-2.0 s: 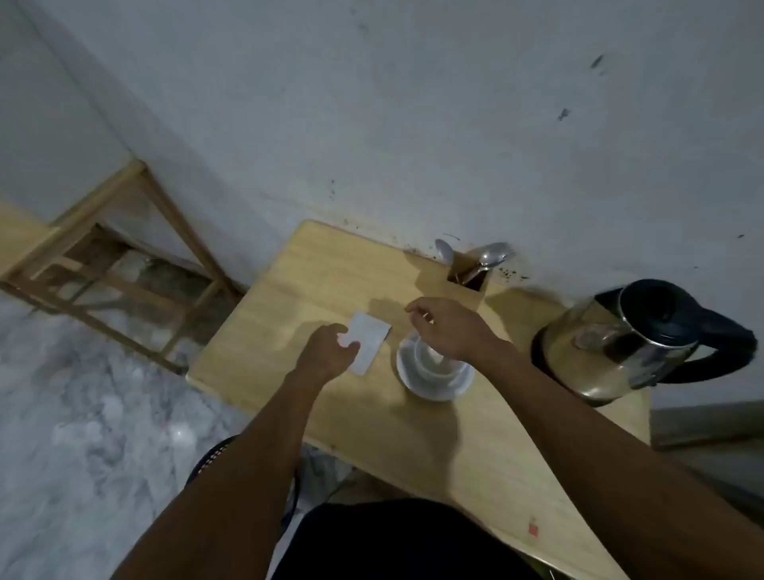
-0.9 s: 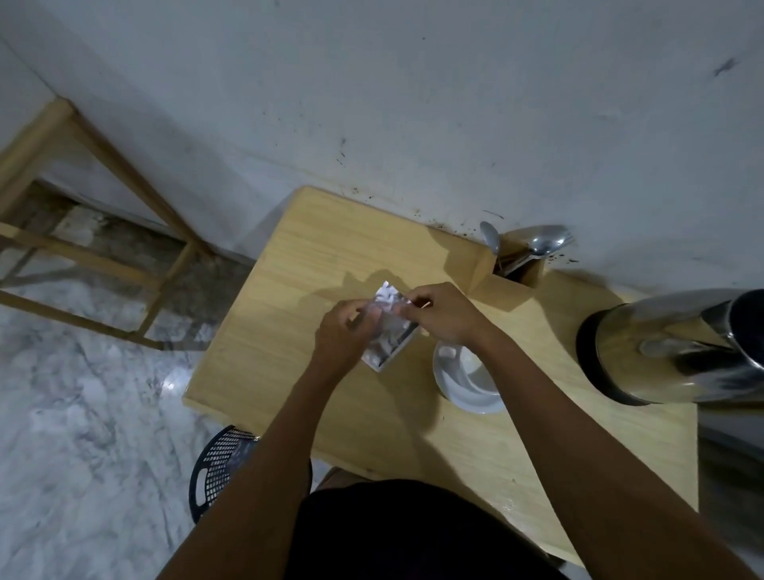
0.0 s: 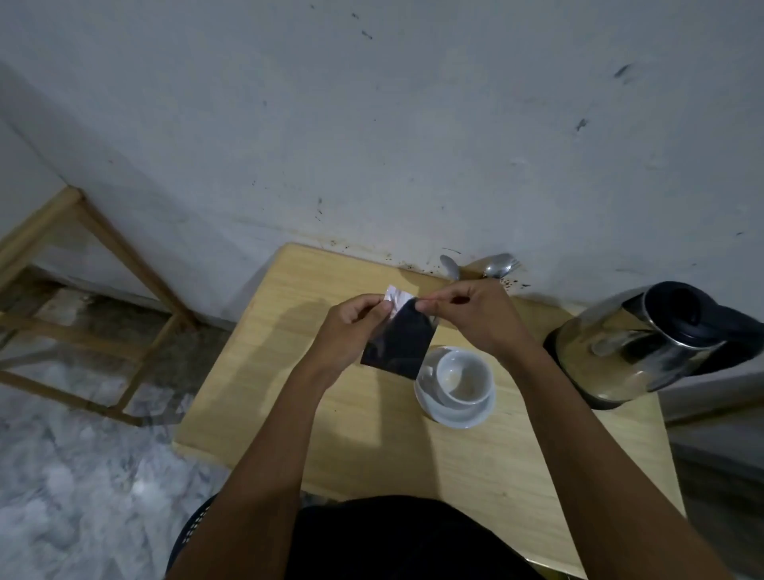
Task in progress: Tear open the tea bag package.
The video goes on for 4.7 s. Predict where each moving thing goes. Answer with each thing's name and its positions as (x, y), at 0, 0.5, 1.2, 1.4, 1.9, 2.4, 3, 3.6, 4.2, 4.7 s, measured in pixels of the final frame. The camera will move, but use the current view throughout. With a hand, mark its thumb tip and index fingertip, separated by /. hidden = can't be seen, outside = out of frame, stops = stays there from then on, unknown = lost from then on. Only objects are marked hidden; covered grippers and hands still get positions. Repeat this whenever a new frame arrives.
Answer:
silver foil tea sachet: (400, 335) (407, 325) (415, 339) (409, 339) (408, 328) (394, 325) (409, 313) (405, 318) (386, 313) (345, 314)
narrow foil strip: hidden hidden hidden hidden hidden hidden hidden hidden (416, 285) (451, 314)
left hand: (387, 301)/(399, 305) (395, 298)/(406, 306) (411, 300)/(419, 307) (410, 295)/(423, 304) (407, 288)/(415, 300) (393, 268)/(404, 283) (405, 270)/(418, 285) (403, 276)/(418, 293) (380, 280)/(396, 290) (335, 285)/(351, 294)
right hand: (418, 309)/(420, 302) (424, 308)/(427, 304) (416, 283)/(410, 269) (415, 288)/(409, 284) (413, 286)/(412, 283) (405, 267)/(406, 272) (413, 279)/(413, 277) (414, 266)/(414, 273) (429, 284)/(426, 282) (471, 294)/(471, 286)

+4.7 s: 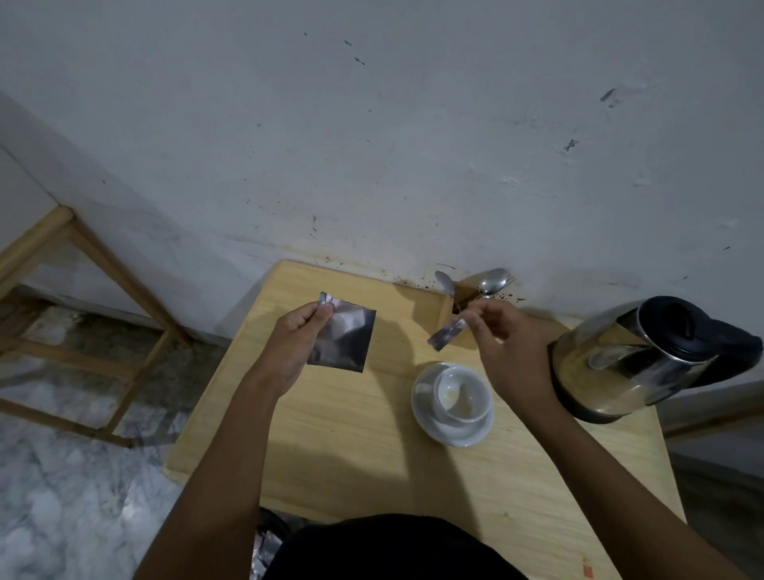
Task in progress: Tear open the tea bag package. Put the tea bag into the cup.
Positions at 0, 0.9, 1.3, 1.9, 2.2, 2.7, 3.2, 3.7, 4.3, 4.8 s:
silver foil tea sachet: (341, 335) (371, 352) (433, 362) (508, 399) (506, 402) (497, 389) (480, 377) (491, 380) (492, 375) (487, 375)
narrow foil strip: (448, 334) (377, 385) stops
left hand: (331, 305)/(347, 314) (364, 325)/(376, 330) (431, 339)/(409, 364) (515, 378)/(504, 400) (439, 373)/(437, 376) (427, 390)/(428, 382) stops
right hand: (467, 312)/(467, 305) (392, 357)/(384, 357) (451, 372)/(464, 339) (520, 426)/(519, 413) (527, 435)/(524, 424) (523, 395)/(533, 415) (512, 381)/(512, 378) (512, 380)/(516, 361) stops

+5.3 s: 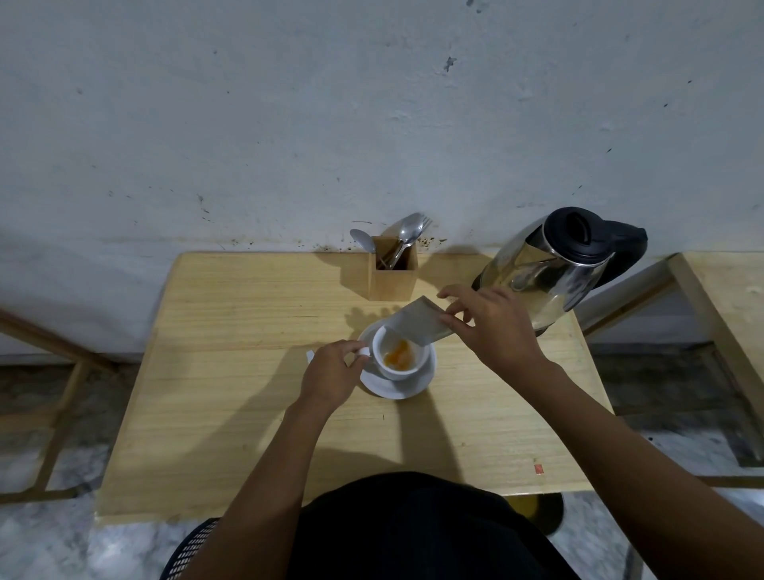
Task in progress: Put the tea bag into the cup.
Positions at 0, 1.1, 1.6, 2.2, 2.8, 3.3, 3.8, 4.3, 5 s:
silver foil tea sachet: (419, 322) (410, 321) (410, 323) (410, 320) (412, 321) (412, 324) (416, 326) (402, 333) (323, 361)
left hand: (367, 351)/(366, 342) (383, 322)/(386, 322) (382, 327)/(387, 324) (385, 328)/(390, 329) (385, 331)/(392, 333) (385, 329)/(389, 334) (386, 327)/(388, 330) (393, 313)/(393, 338) (315, 353)/(307, 366)
right hand: (441, 317)/(443, 302) (432, 321)/(433, 303) (436, 312)/(435, 310) (438, 315)/(437, 315) (438, 321)/(435, 320) (437, 325)/(436, 325) (444, 329)/(441, 329) (434, 348)/(430, 338) (380, 368)/(410, 312)

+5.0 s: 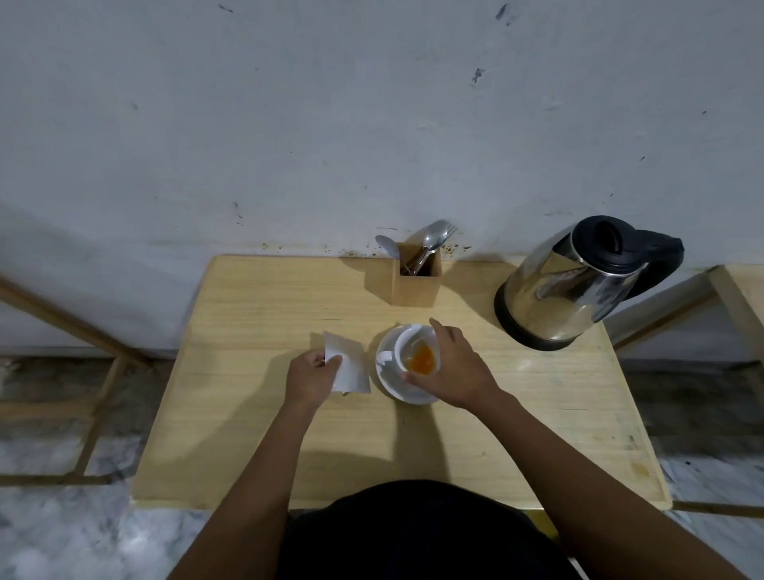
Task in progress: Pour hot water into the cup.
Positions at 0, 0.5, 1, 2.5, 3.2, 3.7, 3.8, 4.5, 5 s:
steel electric kettle with black handle: (577, 282) (577, 282) (577, 282) (573, 285) (569, 279) (555, 294) (550, 300) (538, 326) (540, 320)
left hand: (338, 356)/(330, 368) (351, 384)/(342, 363) (397, 349)/(395, 347) (403, 350)/(408, 358) (406, 352)/(414, 360) (402, 358)/(402, 357) (400, 358)/(401, 357) (398, 356)/(396, 353) (397, 356)/(394, 353)
right hand: (401, 373)/(433, 318) (401, 373)/(428, 323) (473, 334)/(489, 307) (636, 234)/(653, 261) (619, 229)/(658, 252) (570, 242)/(624, 249) (554, 250)/(606, 254) (493, 291)/(547, 276) (493, 288)/(547, 272)

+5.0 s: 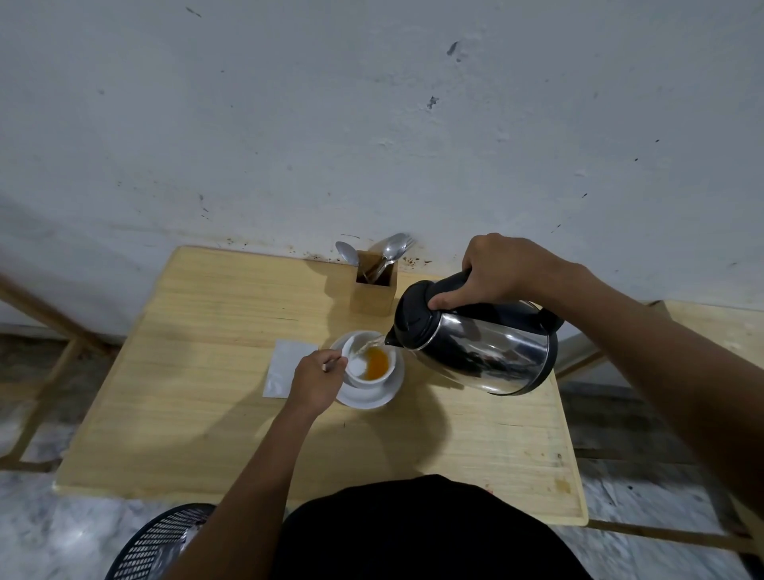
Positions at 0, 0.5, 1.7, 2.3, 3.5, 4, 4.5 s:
steel electric kettle with black handle: (475, 336) (483, 336) (487, 345) (484, 341) (515, 290) (509, 297) (510, 303)
right hand: (428, 301)/(481, 291) (435, 302)/(491, 289) (442, 308)/(500, 298) (448, 305)/(507, 295) (577, 244)/(582, 274) (573, 254)/(578, 276) (599, 249)/(583, 290)

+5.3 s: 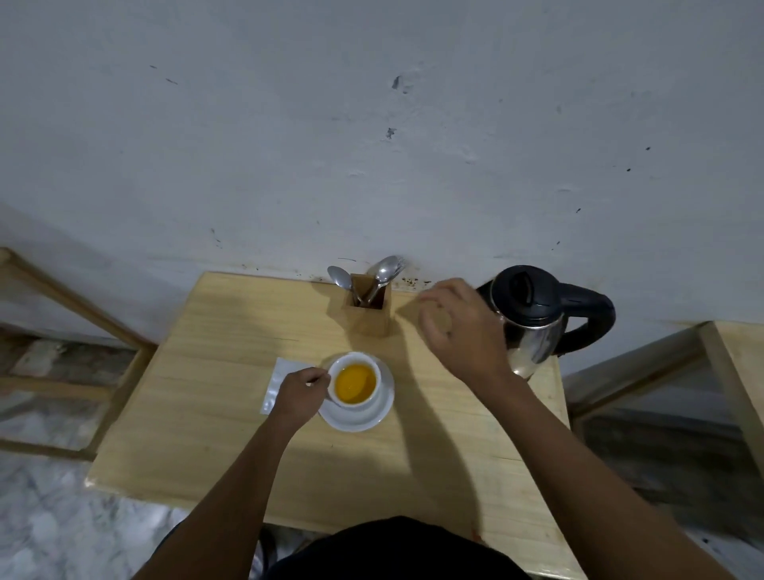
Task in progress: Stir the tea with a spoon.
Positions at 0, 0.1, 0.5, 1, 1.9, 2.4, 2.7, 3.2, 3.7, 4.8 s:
small metal spoon: (351, 288) (351, 288) (353, 287) (354, 287) (398, 333) (387, 382) (376, 393) (371, 397) (368, 376) (364, 367)
right hand: (425, 306)/(419, 298) (385, 307)/(382, 303) (346, 291)/(351, 295) (347, 283)/(351, 290) (385, 328)/(378, 336) (390, 398)/(388, 385) (382, 398)/(380, 394) (375, 392)/(372, 390) (370, 359)/(376, 354) (364, 355)/(369, 351)

